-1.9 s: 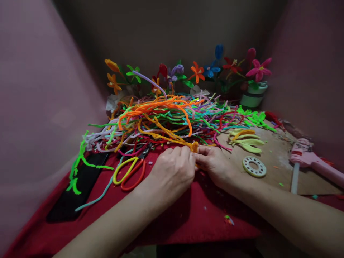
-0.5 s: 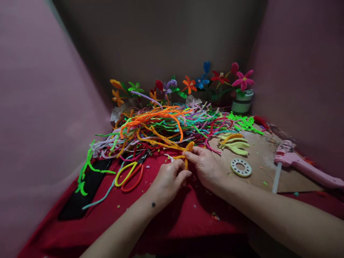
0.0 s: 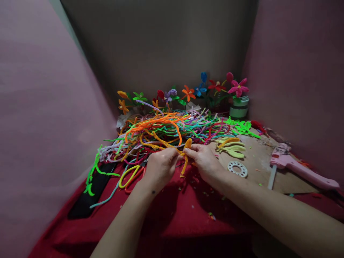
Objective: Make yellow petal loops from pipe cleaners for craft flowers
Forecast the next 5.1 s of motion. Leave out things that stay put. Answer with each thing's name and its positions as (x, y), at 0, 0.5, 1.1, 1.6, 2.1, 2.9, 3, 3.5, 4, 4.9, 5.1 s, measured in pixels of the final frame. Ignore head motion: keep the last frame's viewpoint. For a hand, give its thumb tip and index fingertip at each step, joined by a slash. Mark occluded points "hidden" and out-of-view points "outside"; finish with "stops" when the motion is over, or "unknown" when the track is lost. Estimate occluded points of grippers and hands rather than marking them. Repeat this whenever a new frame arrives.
yellow-orange pipe cleaner petal: (186, 150) (191, 144) (196, 144) (193, 147) (187, 153) (187, 152) (189, 155) (187, 153) (192, 150) (193, 150) (189, 152)
left hand: (183, 157)/(178, 164) (188, 144)/(185, 143) (199, 160)/(194, 161) (186, 159)/(184, 149) (188, 154)/(189, 154) (189, 152)/(189, 155) (188, 150)/(188, 153) (186, 146)/(185, 152) (191, 156)/(187, 161) (191, 163)/(191, 169) (182, 153)/(186, 152)
right hand: (182, 149)/(182, 152) (186, 146)/(190, 152) (193, 144)/(195, 147) (188, 148)/(190, 153) (186, 164)/(188, 166) (188, 163)/(193, 166) (187, 162)/(192, 167) (187, 161)/(190, 166) (190, 155)/(190, 154) (192, 156)/(191, 158) (190, 154)/(189, 155)

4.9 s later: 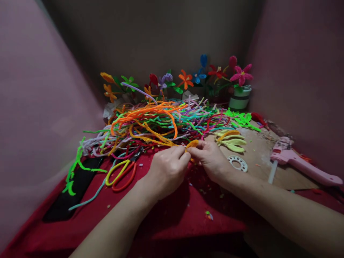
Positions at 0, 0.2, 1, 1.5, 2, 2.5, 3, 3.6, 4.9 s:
yellow-orange pipe cleaner petal: (190, 145) (185, 148) (190, 146) (183, 149) (190, 146) (185, 147) (186, 133) (233, 128) hidden
long yellow-orange pipe cleaner: (157, 136) (157, 136) (157, 136) (157, 136) (157, 136) (157, 136) (157, 136) (181, 147) (196, 147)
left hand: (187, 160)/(187, 166) (177, 148)/(182, 147) (185, 154)/(183, 159) (177, 149)/(179, 159) (182, 153)/(180, 160) (180, 152)/(186, 162) (178, 146)/(179, 147) (196, 111)/(196, 110) (167, 147)/(171, 148)
right hand: (189, 152)/(187, 154) (186, 149)/(185, 151) (188, 151)/(187, 154) (184, 150)/(186, 155) (187, 149)/(189, 153) (185, 148)/(189, 152) (186, 148)/(187, 155) (185, 162)/(181, 162) (187, 144)/(177, 145)

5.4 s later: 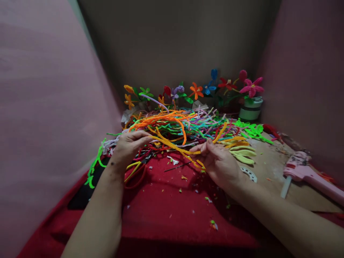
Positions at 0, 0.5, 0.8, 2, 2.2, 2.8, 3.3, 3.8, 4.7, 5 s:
long yellow-orange pipe cleaner: (188, 153) (183, 160) (178, 178) (174, 149) (174, 152) (181, 138) (180, 140) (180, 141) (180, 147) (181, 147)
left hand: (153, 140)/(153, 141) (148, 133)/(147, 132) (164, 137)/(166, 138) (164, 135)/(162, 138) (164, 136)/(162, 137) (174, 145)/(174, 139) (190, 155)/(189, 160) (190, 151)/(187, 157) (188, 153)/(187, 154) (190, 153)/(188, 153)
right hand: (209, 138)/(205, 154) (193, 153)/(191, 164) (187, 162)/(191, 176) (188, 160)/(187, 163) (182, 168)/(189, 179) (188, 158)/(190, 165) (186, 162)/(184, 170) (187, 161)/(186, 166) (187, 162)/(185, 164) (187, 164)/(187, 165)

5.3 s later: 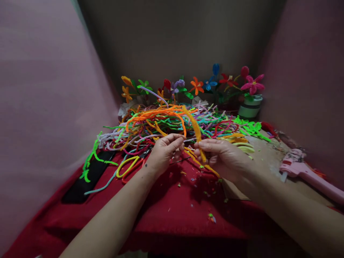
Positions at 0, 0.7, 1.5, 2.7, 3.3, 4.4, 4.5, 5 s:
long yellow-orange pipe cleaner: (197, 134) (187, 124) (179, 140) (184, 130) stops
left hand: (185, 140)/(186, 141) (198, 134)/(196, 139) (176, 120)/(172, 126) (193, 137)/(191, 145) (191, 141)/(192, 143) (193, 144)/(193, 145) (192, 143)/(192, 145) (193, 142)/(192, 148)
right hand: (199, 146)/(197, 146) (193, 140)/(193, 143) (186, 155)/(191, 160) (192, 146)/(193, 151) (193, 146)/(188, 144) (194, 146)/(189, 147) (194, 147)/(189, 146) (193, 148)/(188, 149)

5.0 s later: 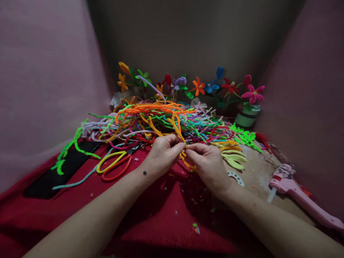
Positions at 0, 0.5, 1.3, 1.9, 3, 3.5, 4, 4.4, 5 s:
long yellow-orange pipe cleaner: (178, 133) (178, 133) (181, 142) (184, 143) (180, 142) (181, 142) (180, 140) (180, 142) (179, 143)
left hand: (186, 145)/(185, 151) (182, 147)/(183, 151) (170, 136)/(170, 136) (182, 145)/(185, 145) (184, 147)/(180, 154) (184, 149)/(181, 155) (185, 150)/(185, 152) (176, 133)/(172, 136) (187, 149)/(180, 154)
right hand: (186, 151)/(180, 151) (185, 152)/(181, 154) (184, 154)/(185, 156) (184, 152)/(184, 153) (182, 155)/(183, 155) (183, 156)/(183, 155) (182, 157)/(183, 157) (182, 154)/(184, 154) (182, 158)/(178, 158)

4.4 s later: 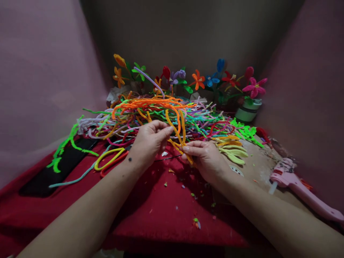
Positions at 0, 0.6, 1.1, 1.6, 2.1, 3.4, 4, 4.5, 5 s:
long yellow-orange pipe cleaner: (180, 137) (179, 138) (182, 135) (180, 134) (176, 148) (177, 140) (187, 132) (190, 134) (186, 139)
left hand: (176, 128)/(172, 131) (187, 144)/(180, 150) (185, 141)/(181, 149) (186, 142)/(183, 144) (177, 148)/(180, 150) (186, 146)/(189, 147) (185, 140)/(179, 148) (182, 145)/(183, 145) (180, 146)/(176, 153)
right hand: (182, 149)/(185, 149) (182, 153)/(179, 154) (183, 148)/(181, 150) (183, 148)/(182, 152) (182, 155)/(185, 160) (187, 147)/(185, 154) (183, 147)/(181, 154) (184, 143)/(186, 152) (190, 144)/(183, 142)

